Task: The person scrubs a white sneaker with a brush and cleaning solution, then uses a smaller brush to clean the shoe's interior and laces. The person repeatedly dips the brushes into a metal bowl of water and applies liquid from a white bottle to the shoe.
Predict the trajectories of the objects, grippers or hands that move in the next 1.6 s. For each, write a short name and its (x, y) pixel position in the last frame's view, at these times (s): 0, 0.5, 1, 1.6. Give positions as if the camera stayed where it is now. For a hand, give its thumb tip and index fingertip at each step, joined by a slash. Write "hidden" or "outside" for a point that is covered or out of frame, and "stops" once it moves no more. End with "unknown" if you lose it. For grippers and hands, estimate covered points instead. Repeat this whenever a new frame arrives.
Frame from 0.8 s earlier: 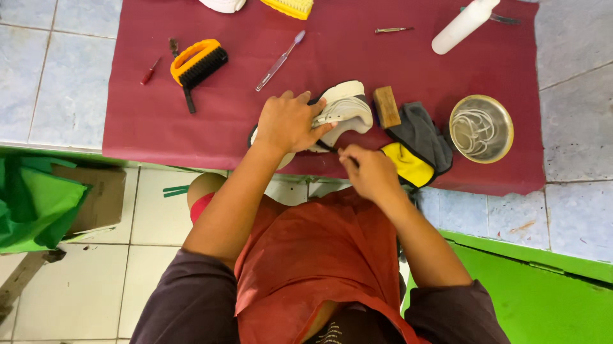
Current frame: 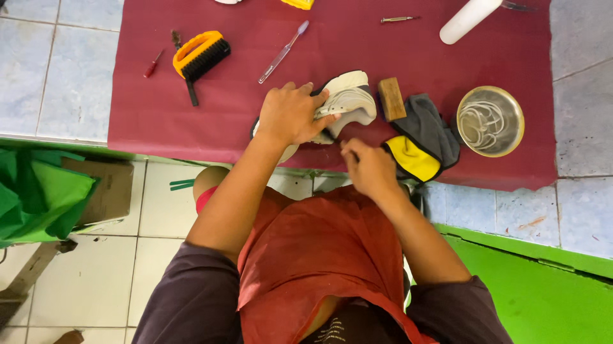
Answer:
small dark brush: (332, 138) (357, 115) (354, 121) (357, 123)
right hand: (348, 159)/(345, 156) (361, 133)/(364, 133) (365, 139)/(361, 135) (370, 144)/(370, 141)

